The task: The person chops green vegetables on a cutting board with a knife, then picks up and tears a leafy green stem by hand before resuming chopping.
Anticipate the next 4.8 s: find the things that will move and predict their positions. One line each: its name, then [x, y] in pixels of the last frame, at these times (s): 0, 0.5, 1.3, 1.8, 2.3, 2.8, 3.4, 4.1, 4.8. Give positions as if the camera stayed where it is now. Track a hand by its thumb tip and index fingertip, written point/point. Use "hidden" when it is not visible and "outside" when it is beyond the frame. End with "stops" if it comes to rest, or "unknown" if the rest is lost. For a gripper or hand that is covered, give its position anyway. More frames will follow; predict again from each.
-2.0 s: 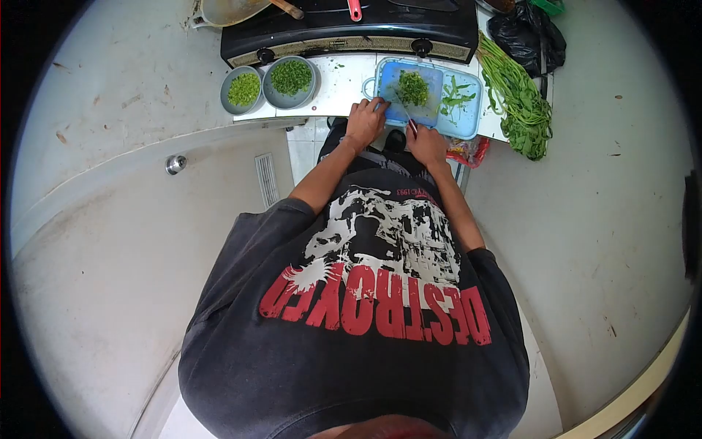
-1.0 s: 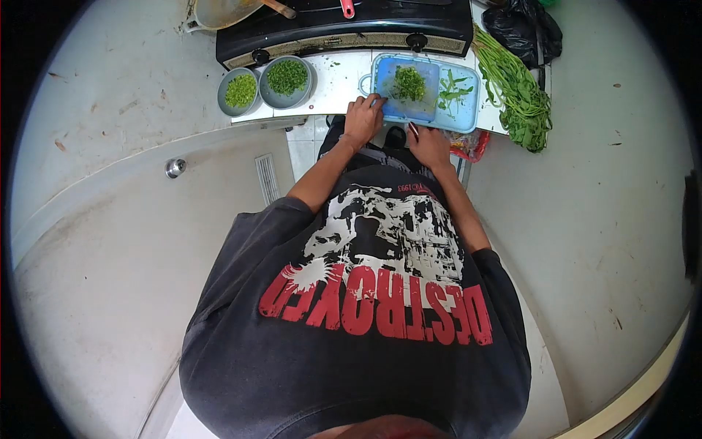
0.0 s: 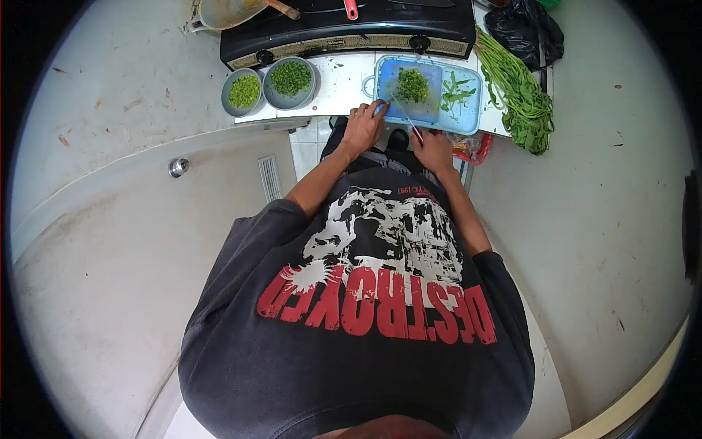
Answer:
red-handled kitchen knife: [410, 122] [416, 111] [456, 119] [483, 156] [479, 140] [479, 120] [467, 87] [476, 89] [490, 96]
leafy green stem: hidden hidden hidden hidden [442, 95] [444, 98] [446, 103] [432, 92] [459, 105]
left hand: [379, 123]/[388, 105] [374, 121]/[382, 106] [412, 89]/[422, 74] [438, 109]/[438, 104] [436, 97]/[439, 94] [434, 99]/[447, 91] [436, 101]/[447, 90] [433, 84]/[432, 81] [460, 103]/[461, 103]
right hand: [413, 135]/[421, 138] [415, 123]/[423, 130] [454, 135]/[460, 140] [476, 164]/[478, 169] [471, 147]/[468, 156] [468, 126]/[462, 138] [456, 109]/[466, 109] [462, 102]/[465, 105] [465, 107]/[467, 108]

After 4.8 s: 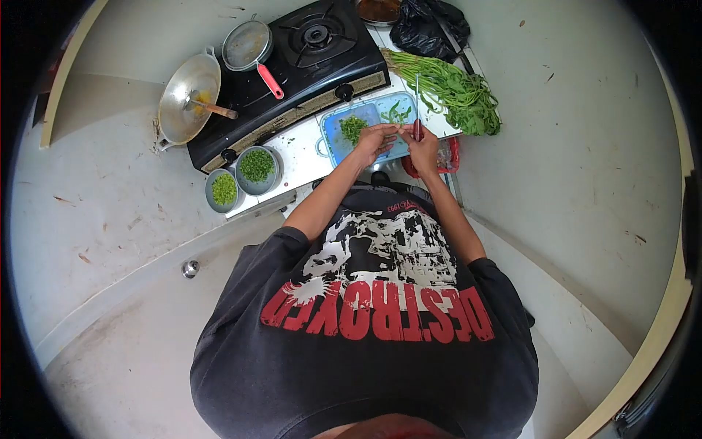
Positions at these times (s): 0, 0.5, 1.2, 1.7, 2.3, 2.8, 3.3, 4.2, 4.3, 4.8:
red-handled kitchen knife: [417, 108] [411, 110] [398, 108] [406, 83] [388, 90] [386, 94] [361, 158] [363, 155] [362, 159] [361, 161]
leafy green stem: [396, 130] [391, 128] [378, 128] [377, 117] [372, 123] [366, 131] [317, 151] [342, 149] [342, 147] [338, 151]
left hand: [396, 128]/[398, 127] [391, 124]/[393, 123] [385, 131]/[385, 123] [369, 119]/[372, 118] [368, 119]/[373, 118] [365, 131]/[367, 128] [317, 152]/[319, 150] [341, 150]/[341, 149] stops
right hand: [400, 129]/[404, 129] [394, 130]/[398, 129] [390, 134]/[391, 127] [384, 112]/[385, 108] [376, 117]/[377, 113] [372, 126]/[373, 124] [367, 168]/[378, 170] [367, 166]/[378, 170] [367, 170]/[379, 173] [367, 173]/[381, 176]

